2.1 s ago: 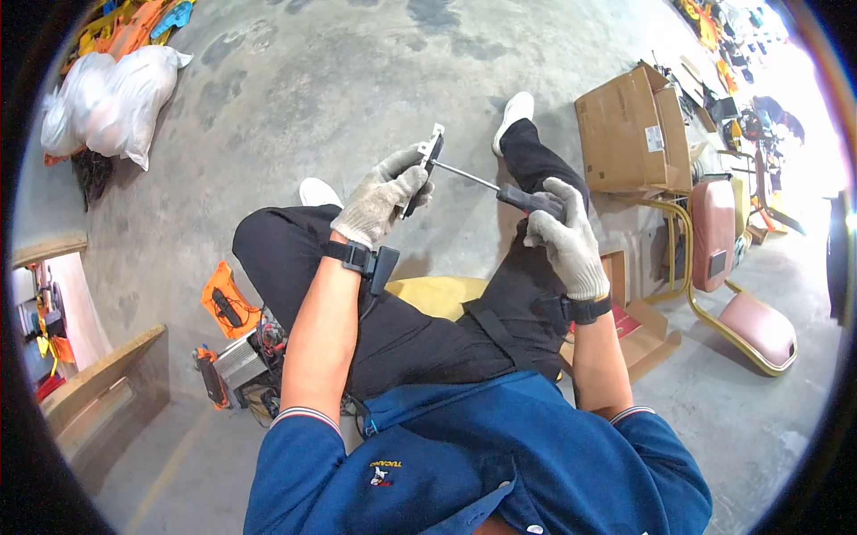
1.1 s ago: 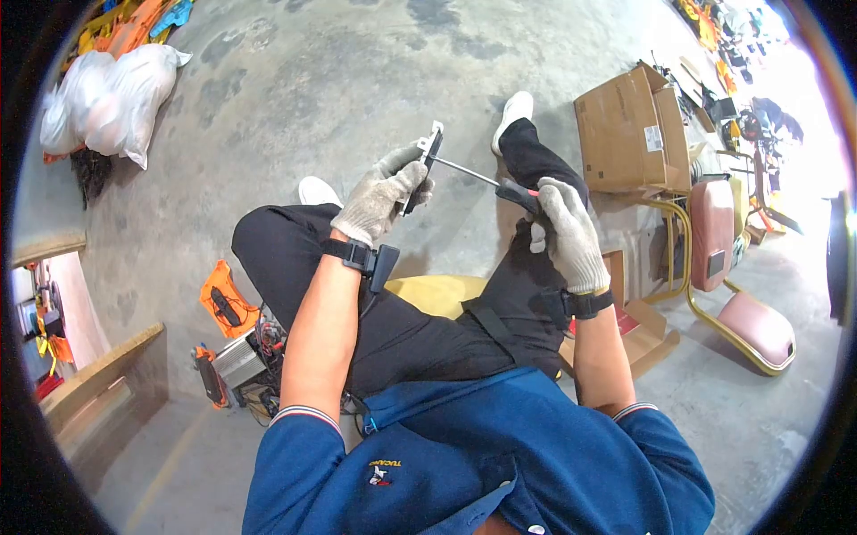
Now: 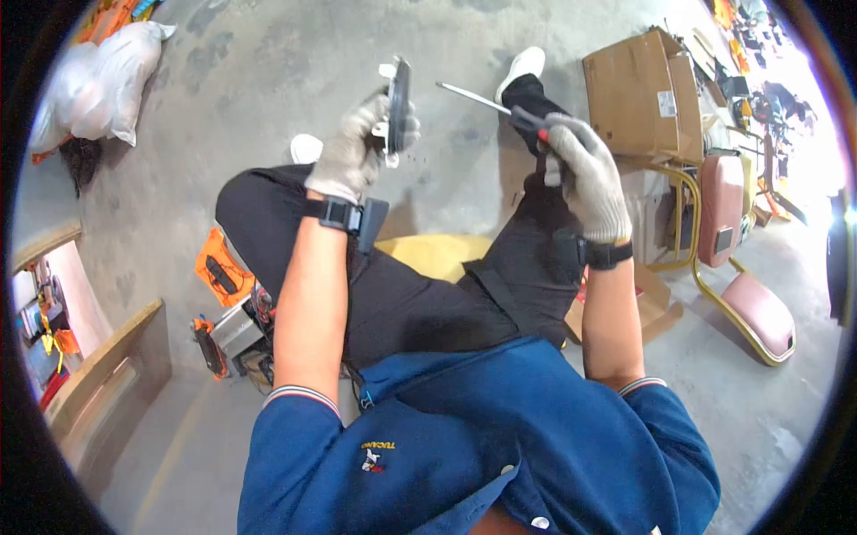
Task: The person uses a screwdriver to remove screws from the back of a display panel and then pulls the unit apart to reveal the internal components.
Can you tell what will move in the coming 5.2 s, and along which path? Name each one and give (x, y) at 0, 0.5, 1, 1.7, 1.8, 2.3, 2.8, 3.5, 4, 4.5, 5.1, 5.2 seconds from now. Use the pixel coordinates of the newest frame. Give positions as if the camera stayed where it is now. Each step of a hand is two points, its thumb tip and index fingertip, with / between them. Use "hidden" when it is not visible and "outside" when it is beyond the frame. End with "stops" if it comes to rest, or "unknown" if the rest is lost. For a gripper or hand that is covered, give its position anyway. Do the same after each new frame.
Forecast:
black and white oval display panel: (396, 108) (368, 101) (377, 105) (374, 101) (372, 100) (363, 101) (359, 128) (353, 103) (354, 97) (361, 100) stops
screwdriver with black and red handle: (517, 116) (455, 138) (451, 153) (451, 154) (453, 153) (479, 107) (519, 144) (519, 124) (516, 126) (518, 125) (521, 142) (520, 142)
left hand: (379, 98)/(402, 98) (347, 95)/(371, 96) (356, 104)/(379, 103) (357, 101)/(377, 97) (354, 102)/(375, 97) (343, 96)/(374, 94) (330, 126)/(372, 113) (318, 104)/(371, 84) (319, 103)/(370, 79) (327, 99)/(379, 80) (343, 104)/(384, 85) (335, 109)/(385, 90)
right hand: (557, 130)/(545, 124) (462, 135)/(467, 139) (449, 150)/(461, 154) (450, 149)/(462, 158) (454, 152)/(463, 157) (505, 115)/(499, 107) (563, 166)/(552, 143) (571, 147)/(558, 120) (569, 149)/(554, 124) (570, 150)/(556, 128) (569, 165)/(558, 141) (568, 164)/(555, 143)

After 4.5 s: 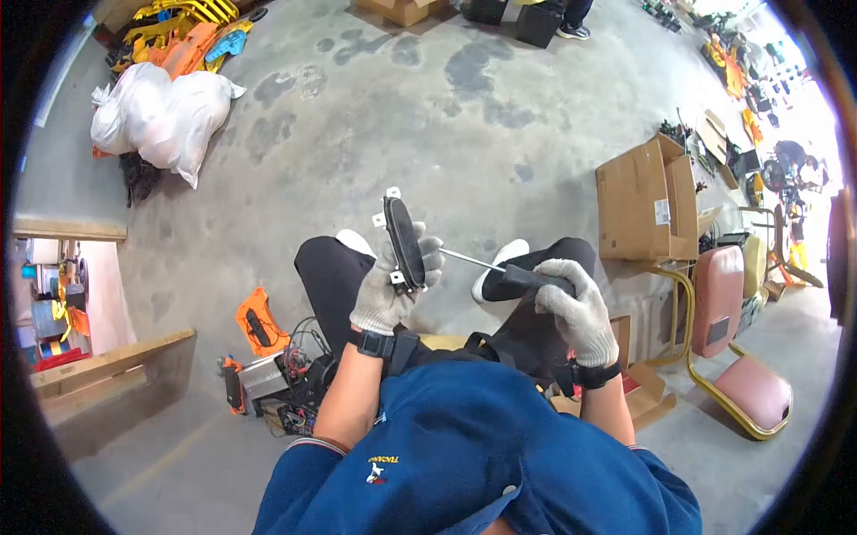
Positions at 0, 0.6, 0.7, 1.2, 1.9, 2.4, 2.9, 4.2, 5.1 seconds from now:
black and white oval display panel: (404, 242) (408, 247) (407, 245) (407, 247) (408, 249) (411, 252) (417, 256) (427, 261) (431, 265)
screwdriver with black and red handle: (510, 273) (513, 282) (513, 282) (514, 285) stops
left hand: (381, 240)/(418, 227) (392, 247)/(421, 231) (386, 248)/(422, 234) (381, 245)/(420, 233) (385, 245)/(422, 234) (397, 257)/(424, 238) (404, 259)/(430, 241) (416, 264)/(438, 250) (415, 262)/(442, 258)
right hand: (543, 293)/(538, 273) (545, 301)/(541, 281) (544, 300)/(540, 282) (546, 304)/(542, 285) (550, 304)/(545, 285) (554, 305)/(551, 287) stops

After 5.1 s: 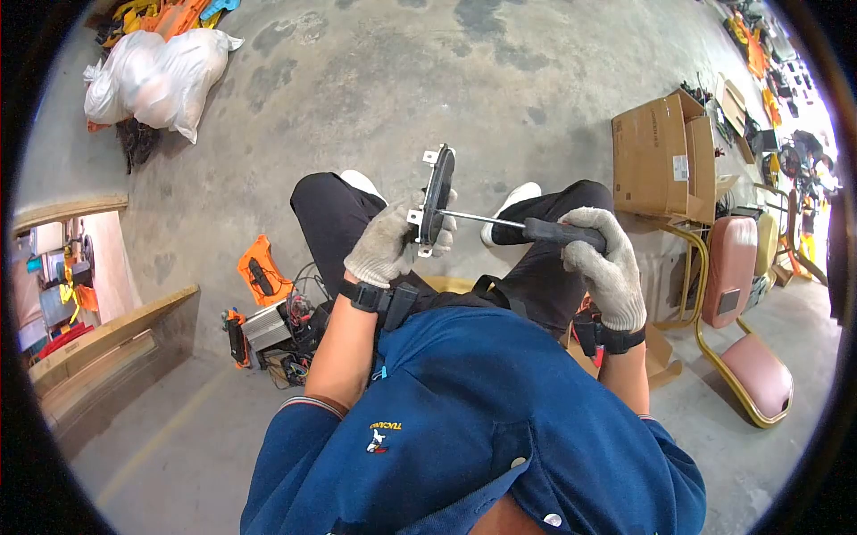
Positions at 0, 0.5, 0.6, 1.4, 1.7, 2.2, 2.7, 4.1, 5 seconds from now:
right hand: (570, 251)/(567, 222) (570, 252)/(566, 222) (570, 252)/(567, 223) (568, 243)/(569, 214) (566, 239)/(570, 209) (559, 240)/(565, 209) (555, 238)/(558, 213) (557, 237)/(563, 209) (559, 231)/(559, 205)

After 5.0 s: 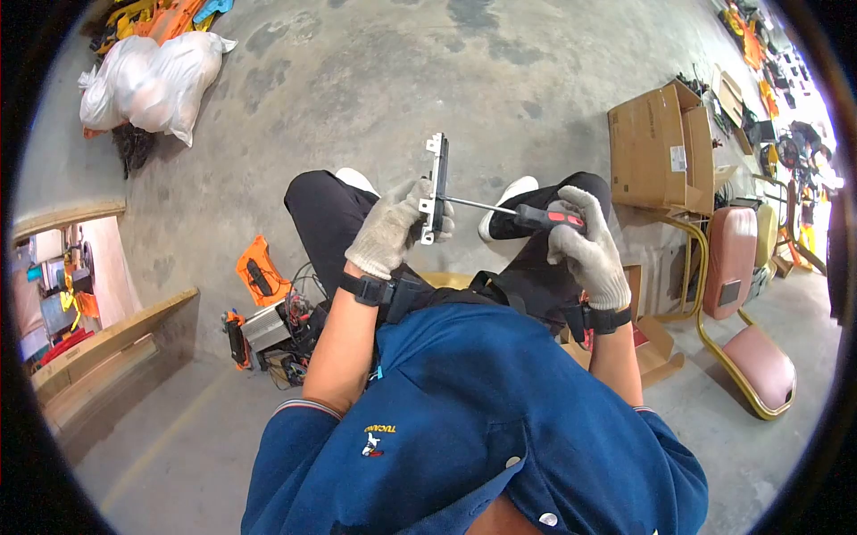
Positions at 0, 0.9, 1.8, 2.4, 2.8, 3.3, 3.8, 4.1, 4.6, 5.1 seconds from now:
black and white oval display panel: (437, 187) (435, 187) (470, 209) (468, 163) (410, 160) (392, 159) (391, 149) (392, 140) (397, 137) (398, 124)
screwdriver with black and red handle: (521, 215) (546, 199) (516, 166) (510, 172) (471, 167) (483, 170) (465, 194) (462, 191) (460, 189) (463, 183)
left hand: (417, 191)/(442, 186) (422, 187)/(442, 186) (440, 200)/(465, 210) (407, 160)/(424, 154) (410, 151)/(426, 142) (399, 153)/(402, 148) (399, 152)/(389, 148) (399, 140)/(395, 131) (403, 135)/(390, 117) (401, 130)/(408, 120)
right hand: (558, 220)/(558, 194) (589, 205)/(564, 212) (504, 198)/(491, 179) (487, 190)/(477, 180) (457, 190)/(449, 183) (481, 177)/(481, 182) (463, 193)/(471, 209) (459, 192)/(467, 205) (461, 190)/(464, 205) (465, 184)/(464, 193)

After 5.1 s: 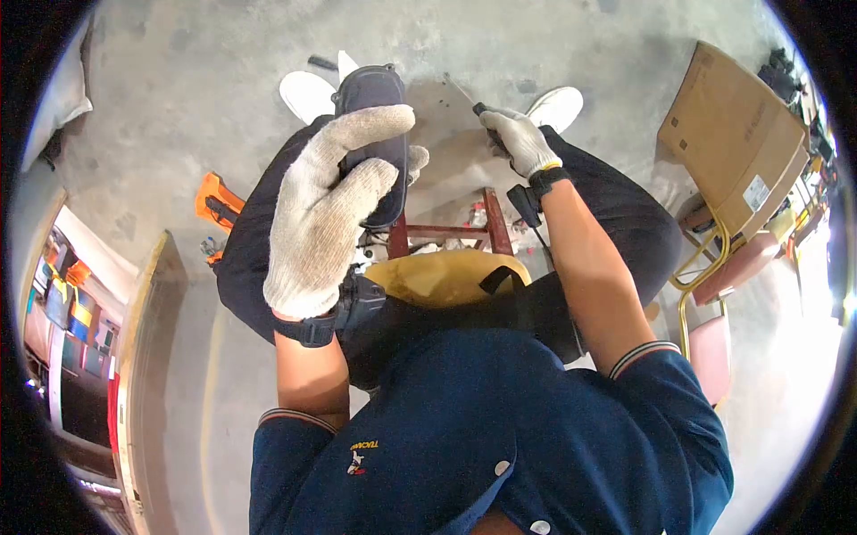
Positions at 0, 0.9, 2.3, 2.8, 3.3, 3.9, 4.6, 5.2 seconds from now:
black and white oval display panel: (371, 143) (380, 189) (408, 322) (418, 358) (419, 366) (420, 364) (422, 376) (415, 361)
screwdriver with black and red handle: (479, 108) (510, 187) (526, 331) (531, 358) (526, 369) (523, 376) (523, 392) (539, 406)
left hand: (381, 171)/(395, 116) (390, 194)/(399, 172) (422, 334)/(437, 302) (434, 362)/(450, 349) (439, 373)/(447, 358) (435, 368)/(449, 361) (436, 378)/(448, 374) (435, 366)/(438, 354)
right hand: (484, 116)/(479, 122) (516, 211)/(507, 180) (533, 358)/(527, 320) (538, 380)/(535, 345) (532, 388)/(528, 356) (530, 393)/(526, 365) (530, 410)/(529, 380) (567, 418)/(585, 391)

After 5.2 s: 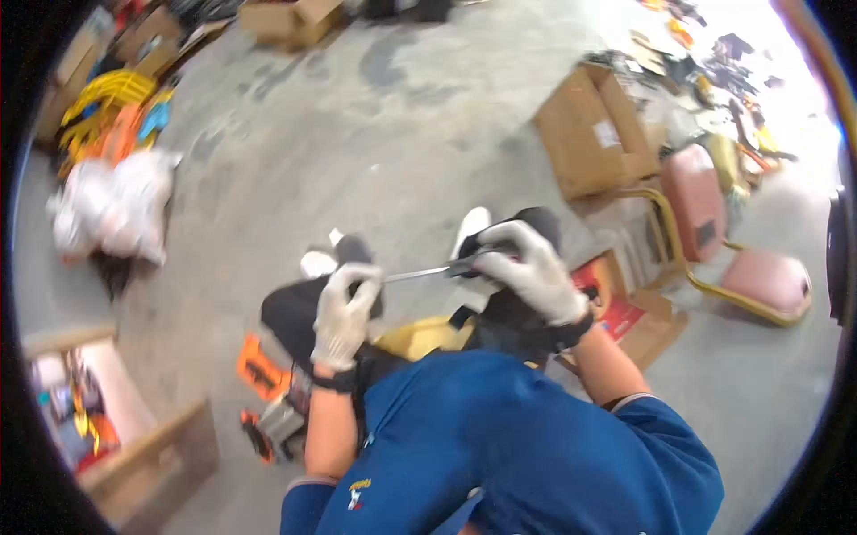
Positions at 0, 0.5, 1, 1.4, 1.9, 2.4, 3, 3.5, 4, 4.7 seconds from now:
screwdriver with black and red handle: (454, 269) (457, 270) (468, 259) (467, 241) (457, 237) (456, 240) (457, 246) (463, 246) stops
left hand: (374, 280)/(376, 277) (378, 278)/(382, 277) (375, 279)/(360, 245) (375, 278)/(364, 247) (377, 276)/(361, 242) (381, 282)/(354, 236) (383, 287)/(354, 235) (382, 290)/(354, 235) (387, 297)/(359, 239) (388, 292)/(361, 241)
right hand: (484, 263)/(484, 242) (493, 270)/(492, 244) (504, 270)/(502, 247) (504, 258)/(505, 231) (495, 256)/(498, 226) (497, 258)/(499, 229) (499, 258)/(503, 225) (505, 257)/(511, 218) (503, 264)/(505, 221) (504, 257)/(511, 221)

